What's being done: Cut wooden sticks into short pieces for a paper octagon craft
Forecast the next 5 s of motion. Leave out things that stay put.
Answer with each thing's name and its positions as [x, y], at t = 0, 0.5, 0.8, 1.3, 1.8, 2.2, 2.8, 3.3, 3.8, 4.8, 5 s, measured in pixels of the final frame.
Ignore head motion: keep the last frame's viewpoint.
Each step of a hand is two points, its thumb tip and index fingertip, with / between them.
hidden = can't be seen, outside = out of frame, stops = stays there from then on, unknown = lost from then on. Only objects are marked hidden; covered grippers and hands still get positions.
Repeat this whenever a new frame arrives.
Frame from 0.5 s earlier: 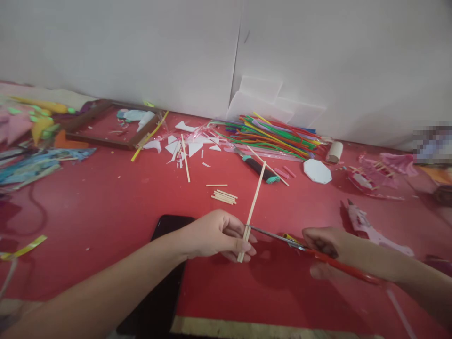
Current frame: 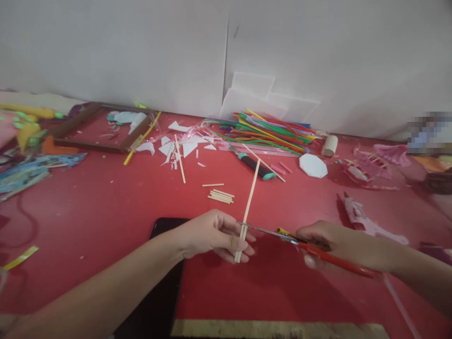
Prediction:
scissors with red and yellow handles: [304, 245] [302, 245] [301, 245] [299, 234] [311, 168] [302, 184] [301, 194] [304, 193] [304, 193] [274, 214] [272, 213]
long wooden stick: [248, 207] [249, 208] [249, 205] [252, 189] [318, 92] [316, 127] [320, 142] [322, 142] [322, 142] [275, 165] [270, 161]
short wooden stick: [241, 245] [240, 246] [240, 243] [242, 232] [242, 221] [238, 210] stops
left hand: [253, 249]/[255, 242] [252, 251]/[255, 244] [252, 250]/[253, 242] [253, 234]/[243, 225] [240, 219]/[241, 221] [226, 198]/[224, 180] [219, 204]/[225, 184] [217, 205]/[225, 193] [218, 206]/[227, 197] [230, 201]/[229, 189] [232, 202]/[231, 196]

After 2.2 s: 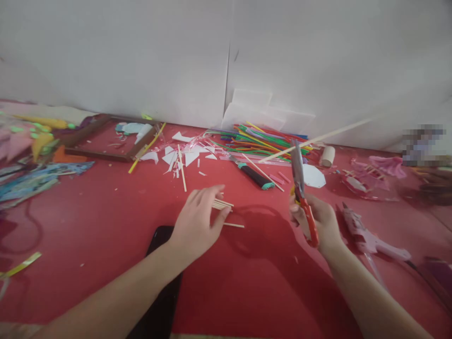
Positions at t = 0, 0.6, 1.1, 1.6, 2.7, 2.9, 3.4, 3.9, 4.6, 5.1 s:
scissors with red and yellow handles: [300, 195] [299, 204] [303, 204] [302, 203] [273, 224] [272, 223] [269, 230] [266, 233] stops
long wooden stick: [311, 141] [316, 155] [318, 155] [317, 155] [273, 176] [268, 173] [281, 193] [284, 199] [281, 195] [292, 205]
left hand: [226, 208]/[224, 189] [219, 213]/[225, 194] [217, 215]/[225, 202] [218, 215]/[226, 206] [229, 211]/[229, 199] [231, 211]/[230, 206] [235, 221]/[237, 224] [236, 224]/[238, 226] [227, 223]/[239, 235] [227, 227]/[242, 230]
right hand: [284, 207]/[292, 213] [285, 216]/[289, 218] [286, 217]/[291, 219] [287, 218]/[291, 219] [271, 228]/[274, 226] [268, 231]/[274, 229] [262, 242]/[274, 232] [270, 244]/[273, 239] [265, 238]/[270, 233] [265, 239]/[269, 233]

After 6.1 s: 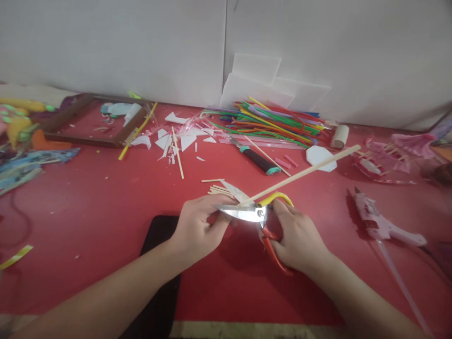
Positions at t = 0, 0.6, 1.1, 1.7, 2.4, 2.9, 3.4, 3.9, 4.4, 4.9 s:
scissors with red and yellow handles: [265, 218] [265, 218] [267, 220] [280, 195] [271, 194] [278, 197] stops
long wooden stick: [293, 178] [298, 176] [294, 178] [252, 154] [261, 193] [277, 217] [276, 219] [275, 224] stops
left hand: [228, 209]/[240, 214] [230, 210]/[238, 215] [233, 212]/[240, 218] [226, 191]/[224, 198] [233, 207]/[232, 209] [237, 219]/[242, 222] [232, 224]/[242, 222] [230, 230]/[237, 230] stops
right hand: [266, 229]/[270, 219] [268, 228]/[272, 220] [268, 229]/[274, 224] [274, 205]/[284, 200] [284, 207]/[280, 201] [263, 221]/[251, 221] [260, 223]/[253, 225] [259, 227]/[252, 229] [259, 226]/[250, 227] [259, 225]/[251, 226]

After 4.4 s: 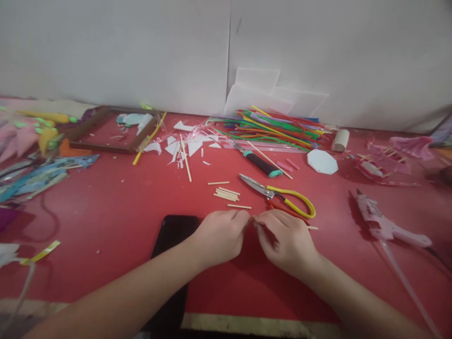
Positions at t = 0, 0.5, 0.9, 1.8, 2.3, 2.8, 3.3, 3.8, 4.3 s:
long wooden stick: [278, 223] [279, 223] [279, 220] [279, 223] [276, 202] [268, 152] [218, 147] [213, 156] [213, 156]
long wooden stick: [271, 160] [271, 160] [271, 160] [271, 160] [271, 160] [271, 160] [224, 149] [222, 157] [222, 157]
bunch of short wooden sticks: [227, 194] [227, 194] [227, 194] [227, 194] [227, 194] [227, 194] [227, 194] [227, 194] [234, 205]
left hand: [234, 228]/[242, 228] [234, 227]/[241, 229] [237, 223]/[246, 225] [239, 223]/[244, 230] [243, 210]/[248, 213] [242, 216]/[242, 212] [244, 216]/[233, 189] [242, 214]/[229, 186] [240, 210]/[237, 203]
right hand: [262, 225]/[254, 225] [262, 224]/[255, 224] [263, 222]/[254, 221] [267, 226]/[258, 229] [272, 201]/[264, 192] [259, 156]/[261, 154] [215, 143]/[216, 142] [254, 180]/[254, 169] [297, 214]/[287, 203]

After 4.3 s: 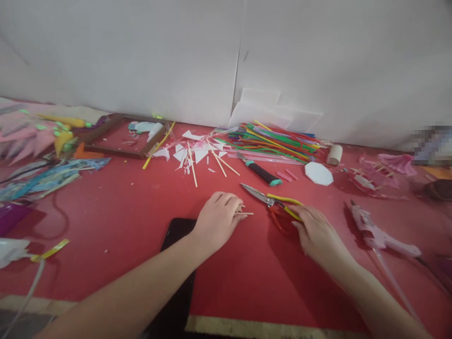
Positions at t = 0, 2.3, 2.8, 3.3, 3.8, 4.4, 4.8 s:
scissors with red and yellow handles: [278, 204] [294, 191] [294, 191] [294, 191] [294, 191] [299, 186] [298, 184]
white paper octagon: [319, 173] [319, 173] [319, 173] [316, 170] [268, 229] [261, 231] [261, 231]
pink hot glue gun: [374, 234] [367, 227] [374, 226] stops
left hand: [244, 215]/[241, 208] [241, 215]/[238, 198] [237, 214]/[237, 198] [232, 208]/[235, 200] [234, 204]/[238, 206] [233, 210]/[236, 197] [226, 206]/[233, 200]
right hand: [297, 221]/[288, 210] [389, 236]/[371, 220] [344, 181]/[346, 175] [314, 166]/[328, 157] [268, 216]/[263, 208] [306, 196]/[299, 191] [286, 198]/[277, 193]

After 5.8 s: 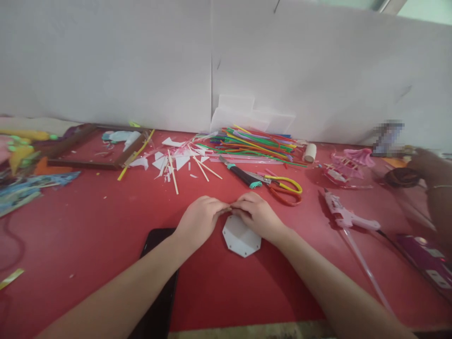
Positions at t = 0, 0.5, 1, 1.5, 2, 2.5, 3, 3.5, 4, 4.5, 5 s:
short wooden stick: [232, 206] [236, 204] [239, 196] [242, 195] [248, 194] [247, 191] [245, 197] [245, 198] [252, 193] [249, 198] [248, 200]
white paper octagon: [242, 235] [242, 235] [242, 235] [242, 235] [247, 234] [240, 230] [238, 227] [237, 227] [237, 208] [228, 209] [230, 221]
left hand: [223, 209]/[230, 211] [217, 207]/[228, 206] [217, 207]/[221, 197] [228, 196]/[229, 194] [247, 254]/[243, 212] [244, 250]/[236, 208] [235, 236]/[238, 206] [245, 247]/[229, 207] [235, 216]/[231, 197] [227, 211]/[233, 198] [230, 215]/[235, 199]
right hand: [234, 210]/[228, 210] [244, 198]/[240, 197] [250, 191]/[251, 188] [253, 189]/[254, 184] [253, 189]/[256, 180] [255, 189]/[256, 188] [247, 196]/[248, 186] [245, 196]/[244, 194] [255, 198]/[251, 192] [252, 203]/[247, 199] [251, 204]/[247, 194]

